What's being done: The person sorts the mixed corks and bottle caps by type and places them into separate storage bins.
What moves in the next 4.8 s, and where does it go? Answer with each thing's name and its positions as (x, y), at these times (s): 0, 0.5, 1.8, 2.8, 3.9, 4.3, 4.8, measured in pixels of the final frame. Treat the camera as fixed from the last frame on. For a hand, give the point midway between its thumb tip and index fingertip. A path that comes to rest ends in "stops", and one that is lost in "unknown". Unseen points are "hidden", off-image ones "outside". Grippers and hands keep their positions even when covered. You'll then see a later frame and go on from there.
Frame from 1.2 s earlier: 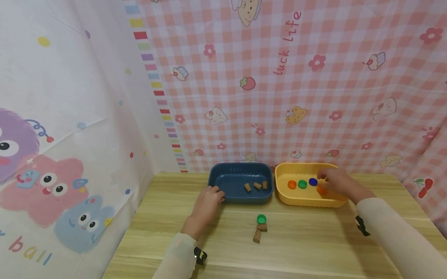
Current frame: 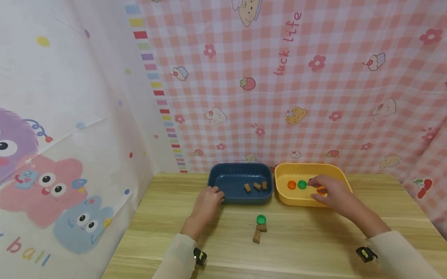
brown cork: (262, 228) (262, 228) (262, 228) (261, 227) (267, 215) (268, 203) (265, 190)
right hand: (304, 189) (287, 202) (258, 228) (258, 226) (263, 214) (264, 203) (262, 189)

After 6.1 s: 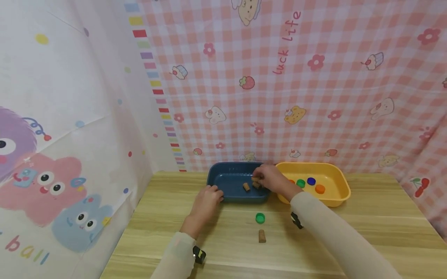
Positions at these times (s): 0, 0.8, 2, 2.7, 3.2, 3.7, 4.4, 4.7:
right hand: (253, 178) (249, 179) (259, 182) (262, 198) (259, 212) (254, 216) stops

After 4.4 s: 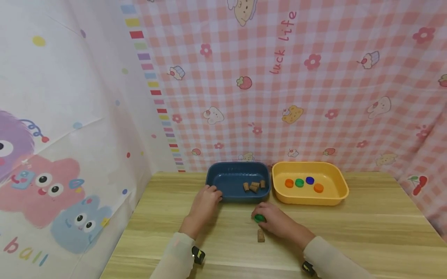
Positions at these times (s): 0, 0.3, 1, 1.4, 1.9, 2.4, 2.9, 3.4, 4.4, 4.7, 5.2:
green bottle cap: (260, 219) (260, 218) (261, 220) (264, 221) (271, 214) (285, 201) (301, 188) (310, 181) (311, 182) (311, 181) (309, 190)
right hand: (253, 217) (253, 217) (254, 218) (256, 219) (264, 214) (276, 202) (293, 190) (300, 182) stops

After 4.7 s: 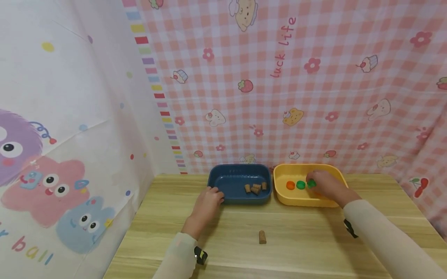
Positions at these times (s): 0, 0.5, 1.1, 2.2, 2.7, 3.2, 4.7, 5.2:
brown cork: (263, 237) (263, 237) (263, 237) (263, 237) (263, 237) (263, 237) (263, 235) (267, 229)
right hand: (304, 184) (303, 185) (302, 184) (293, 190) (281, 203) (266, 219) (256, 234) (260, 226)

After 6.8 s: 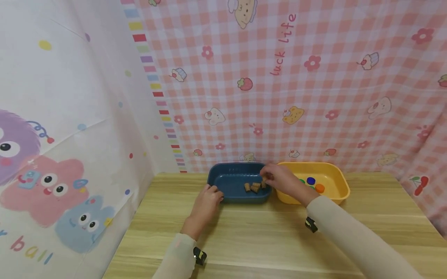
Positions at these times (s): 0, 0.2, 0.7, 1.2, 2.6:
brown cork: (265, 179) (263, 178) (258, 178) stops
right hand: (260, 178) (257, 177) (252, 176) (251, 177) (272, 190)

